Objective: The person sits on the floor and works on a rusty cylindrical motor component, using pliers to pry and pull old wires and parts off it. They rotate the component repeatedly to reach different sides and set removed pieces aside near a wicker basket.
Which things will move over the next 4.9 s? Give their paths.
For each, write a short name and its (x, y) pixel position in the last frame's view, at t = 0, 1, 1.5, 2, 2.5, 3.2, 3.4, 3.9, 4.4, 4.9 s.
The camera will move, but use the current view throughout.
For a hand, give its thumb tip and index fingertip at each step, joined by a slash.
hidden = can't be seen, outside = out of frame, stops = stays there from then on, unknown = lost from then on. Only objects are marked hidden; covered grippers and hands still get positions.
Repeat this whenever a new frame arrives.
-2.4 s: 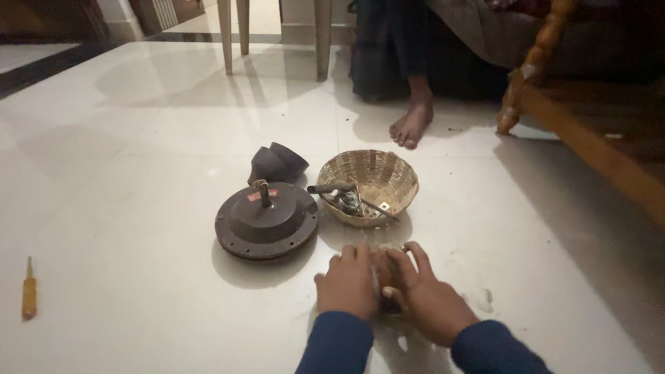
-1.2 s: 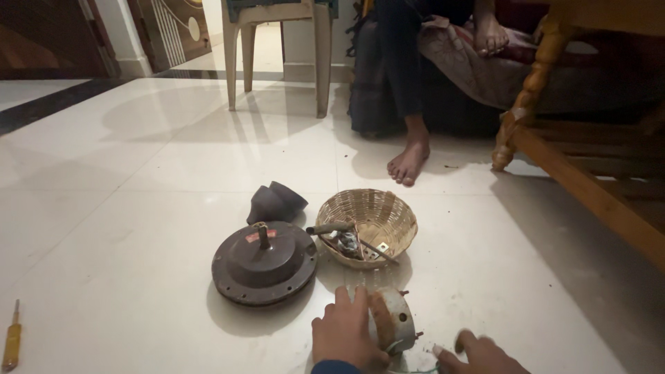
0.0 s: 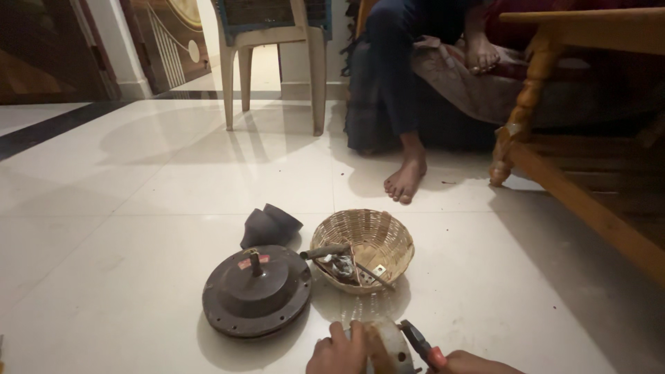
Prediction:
rusty cylindrical motor: (378, 351) (363, 343) (363, 341) (364, 340) (368, 349) (368, 345) (374, 346) (375, 349) stops
red-handled pliers: hidden (406, 343) (402, 336) (411, 334) (416, 351) (414, 360) (412, 356) (427, 351) (436, 359) (437, 361)
left hand: (354, 336)/(351, 328) outside/(335, 315) (350, 334)/(332, 309) outside/(342, 315) (362, 367)/(351, 329) (362, 362)/(351, 324) (366, 343)/(353, 319) outside/(355, 319) outside/(353, 319) outside/(356, 324)

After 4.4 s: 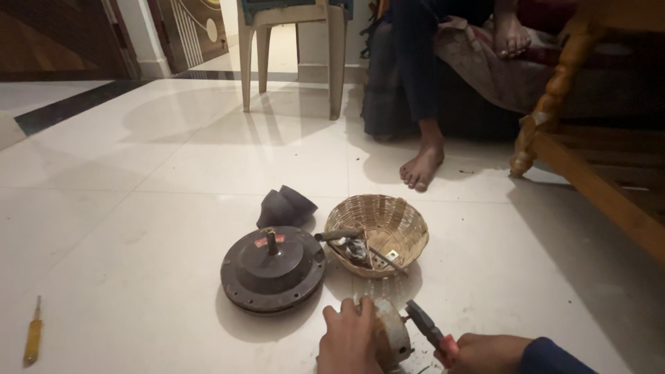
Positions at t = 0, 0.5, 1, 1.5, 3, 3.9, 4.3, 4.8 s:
rusty cylindrical motor: (382, 333) (384, 334) (386, 332) (385, 333) (383, 333) (358, 310) stops
red-handled pliers: (445, 344) (446, 345) (453, 350) (457, 356) (450, 349) (408, 313) (403, 317) (417, 319)
left hand: (370, 362)/(365, 301) (376, 353)/(368, 306) (372, 358)/(369, 305) (367, 354)/(370, 304) (373, 359)/(366, 301) (355, 341)/(343, 287) stops
right hand: (439, 357)/outside (435, 364)/outside (435, 362)/outside outside (450, 361)/(458, 364) (408, 332)/(410, 332) (408, 341)/(419, 347) (418, 341)/(430, 346)

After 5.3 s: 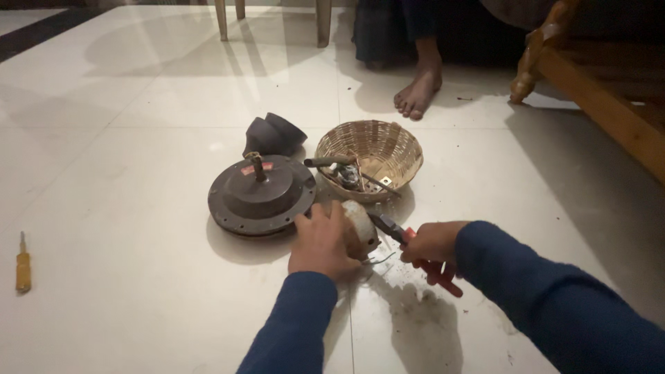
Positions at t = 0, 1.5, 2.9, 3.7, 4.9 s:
red-handled pliers: (410, 243) (416, 212) (401, 199) (405, 209) (417, 223)
right hand: (406, 260)/(420, 267) (421, 219)/(419, 220) (412, 200)/(395, 180) (413, 211)/(404, 194) (415, 233)/(421, 225)

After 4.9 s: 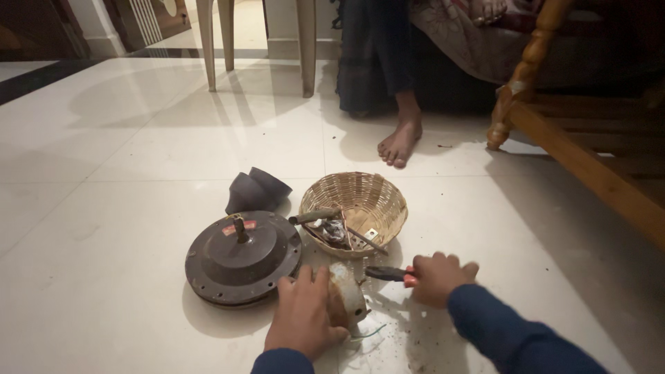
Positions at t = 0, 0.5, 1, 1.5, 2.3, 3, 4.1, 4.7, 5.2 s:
red-handled pliers: (409, 276) (382, 310) (389, 324) stops
right hand: (408, 287)/(413, 277) (365, 290)/(373, 280) (361, 275)/(374, 288) (362, 276)/(363, 284) (363, 286)/(370, 294) (364, 284)/(367, 293) (360, 286)/(360, 294) (359, 282)/(368, 297) (362, 284)/(365, 292)

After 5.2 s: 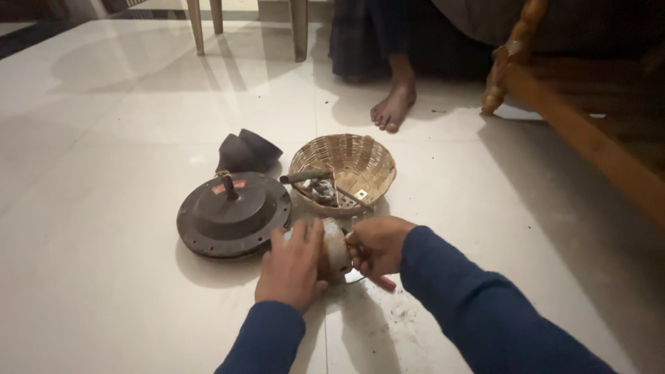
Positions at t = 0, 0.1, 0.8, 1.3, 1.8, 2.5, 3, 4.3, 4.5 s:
right hand: (350, 241)/(353, 247) (352, 243)/(354, 249) (353, 241)/(357, 248) (355, 243)/(363, 252) (353, 247)/(361, 251) (353, 239)/(366, 261) (354, 243)/(360, 258) (352, 244)/(354, 262) (351, 240)/(354, 258)

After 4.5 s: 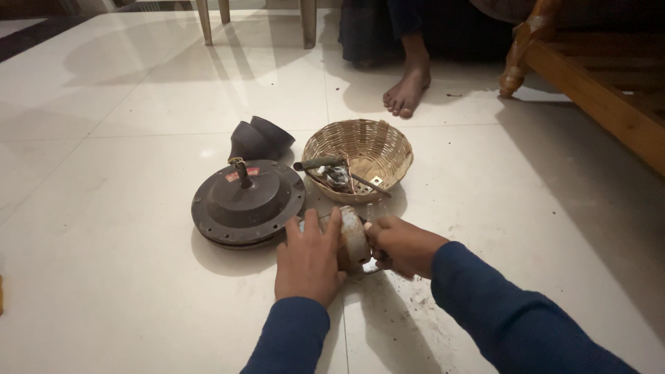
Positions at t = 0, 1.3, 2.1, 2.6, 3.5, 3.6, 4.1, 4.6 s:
rusty cylindrical motor: (346, 240) (346, 241) (345, 242) (345, 240) (344, 240) (345, 240) (344, 239) (332, 242)
left hand: (338, 275)/(336, 206) (326, 263)/(336, 210) (328, 269)/(337, 208) (330, 268)/(336, 206) (335, 271)/(333, 209) (334, 271)/(334, 210) (332, 272)/(333, 210) (297, 223)/(293, 222)

